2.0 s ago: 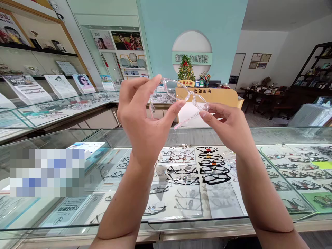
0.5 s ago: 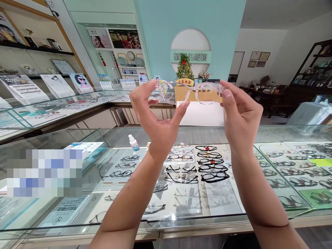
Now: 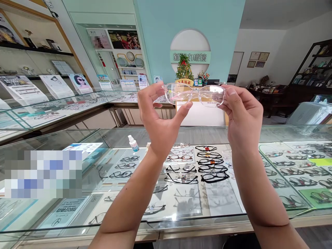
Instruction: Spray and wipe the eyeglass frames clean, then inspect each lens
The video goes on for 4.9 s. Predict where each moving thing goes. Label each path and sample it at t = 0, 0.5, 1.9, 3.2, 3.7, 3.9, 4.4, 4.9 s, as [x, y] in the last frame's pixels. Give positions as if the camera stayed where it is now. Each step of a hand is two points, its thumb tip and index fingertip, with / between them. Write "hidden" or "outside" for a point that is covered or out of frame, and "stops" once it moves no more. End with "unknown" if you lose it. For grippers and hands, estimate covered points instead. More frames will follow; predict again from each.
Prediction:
clear-framed eyeglasses: [195, 94] [197, 94] [198, 100] [231, 134] [230, 145] [230, 145] stops
black-framed eyeglasses: [215, 178] [215, 178] [215, 178] [215, 178] [215, 178] [220, 175] [219, 176] [208, 153]
left hand: [192, 106]/[163, 85] [191, 105]/[166, 88] [186, 97]/[193, 103] [216, 144]/[210, 144] [219, 170]/[214, 168] [217, 173]/[213, 174] [214, 175]/[211, 177] [212, 153]/[204, 154]
right hand: [229, 90]/[218, 88] [229, 90]/[218, 93] [195, 115]/[192, 107] [232, 137]/[229, 137] [235, 144]/[230, 146] [237, 145]/[231, 147] [234, 139]/[232, 141] [236, 137]/[237, 138]

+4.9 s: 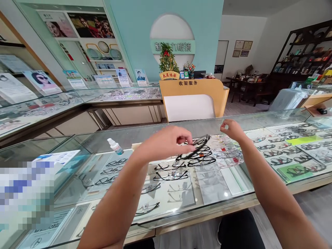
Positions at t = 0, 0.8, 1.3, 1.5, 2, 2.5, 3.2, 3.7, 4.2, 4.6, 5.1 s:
black-framed eyeglasses: [194, 148] [161, 105] [168, 109] [172, 110] [171, 107] [168, 104] [162, 97] [163, 97] [171, 94] [169, 93] [186, 97]
left hand: [196, 149]/[189, 151] [160, 106]/[153, 113] [170, 113]/[165, 116] [174, 117]/[170, 115] [172, 112]/[168, 114] [171, 109]/[167, 111] [166, 101]/[163, 103] [172, 107]/[163, 107] [101, 86]/[108, 103] [114, 136]/[99, 135] [122, 138]/[118, 137]
right hand: [223, 128]/[224, 129] [172, 110]/[174, 115] [175, 108]/[178, 114] [179, 109]/[182, 113] [193, 100]/[192, 101] [178, 101]/[188, 79] [183, 115]/[175, 103] [163, 118]/[156, 110] [165, 109]/[165, 107] [164, 107]/[169, 115] [182, 105]/[180, 108]

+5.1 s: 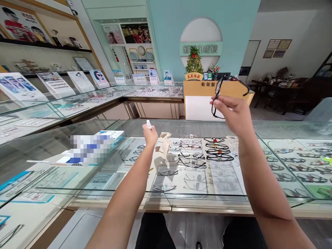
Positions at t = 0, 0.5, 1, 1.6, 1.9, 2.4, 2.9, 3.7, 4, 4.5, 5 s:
black-framed eyeglasses: [217, 96] [199, 132] [193, 136] [199, 130] [204, 127] [204, 127] [204, 128] [205, 127] [204, 127] [204, 128] [199, 129]
small white spray bottle: [149, 127] [181, 132] [187, 135] [192, 137] [171, 134] [150, 131] [155, 130] stops
beige cleaning cloth: [163, 144] [163, 144] [163, 144] [163, 144] [163, 144] [163, 144] [163, 144] [169, 134] [188, 135] [196, 141] [194, 147]
left hand: [154, 126]/[151, 125] [176, 119]/[183, 135] [186, 129]/[187, 139] [194, 134]/[189, 142] unknown
right hand: [214, 102]/[211, 105] [198, 136]/[195, 137] [194, 140]/[191, 145] [201, 134]/[194, 133] [204, 130]/[198, 128] [204, 130]/[199, 128] [204, 130]/[198, 129] [205, 129]/[199, 128] [205, 131]/[197, 130] [203, 131]/[197, 130] [198, 136]/[192, 133]

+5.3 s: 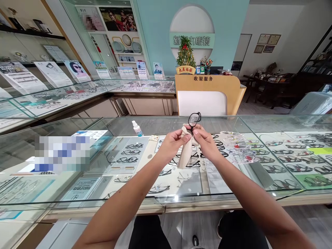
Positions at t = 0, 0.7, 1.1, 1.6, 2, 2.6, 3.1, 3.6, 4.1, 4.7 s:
black-framed eyeglasses: [193, 127] [194, 127] [193, 130] [188, 133] [184, 133] [185, 132] [189, 134] [190, 131] [185, 132] [185, 131]
beige cleaning cloth: [186, 147] [190, 147] [182, 140] [182, 145] [181, 150] [182, 149] [185, 144] [187, 144] [183, 148] [182, 148]
left hand: [194, 136]/[190, 138] [193, 135]/[190, 144] [181, 126]/[183, 135] [187, 133]/[185, 136] [188, 131]/[183, 139] [191, 135]/[184, 138] [178, 126]/[179, 137] [188, 136]/[183, 135] [182, 128]/[181, 137] [183, 129]/[178, 140]
right hand: [193, 132]/[184, 138] [194, 130]/[189, 136] [195, 132]/[187, 137] [190, 137]/[188, 146] [186, 143]/[190, 152] [187, 139]/[192, 150] [191, 135]/[191, 142] [192, 135]/[193, 143] [184, 146]/[187, 153] [181, 145]/[186, 153]

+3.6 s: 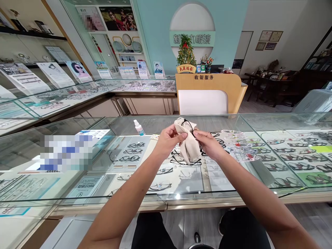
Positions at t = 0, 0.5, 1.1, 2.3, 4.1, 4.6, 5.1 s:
black-framed eyeglasses: [190, 129] [186, 130] [186, 129] [198, 133] [202, 70] [196, 73] [195, 72]
left hand: [189, 134]/[184, 133] [182, 126]/[182, 135] [184, 127]/[179, 138] [171, 122]/[158, 110] [194, 80]/[169, 56] [188, 81]/[163, 64] [189, 81]/[166, 68]
right hand: [193, 132]/[194, 140] [185, 144]/[188, 150] [182, 143]/[187, 150] [200, 130]/[196, 138] unknown

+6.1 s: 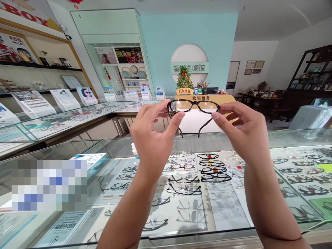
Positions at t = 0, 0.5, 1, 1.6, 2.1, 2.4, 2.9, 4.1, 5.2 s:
black-framed eyeglasses: [194, 106] [200, 106] [202, 107] [200, 107] [194, 109] [194, 108] [195, 104] [188, 104] [192, 106]
left hand: [184, 113]/[173, 101] [188, 115]/[181, 107] [188, 115]/[182, 108] [189, 115]/[180, 107] [187, 115]/[176, 105] [185, 114]/[175, 103] [183, 112]/[176, 100] [184, 113]/[164, 98] [186, 116]/[169, 99]
right hand: [212, 113]/[216, 114] [219, 111]/[224, 107] [217, 113]/[226, 110] [217, 113]/[225, 110] [210, 116]/[212, 115] [210, 115]/[213, 114] [211, 113]/[218, 105] [208, 112]/[210, 104] [219, 105]/[217, 105]

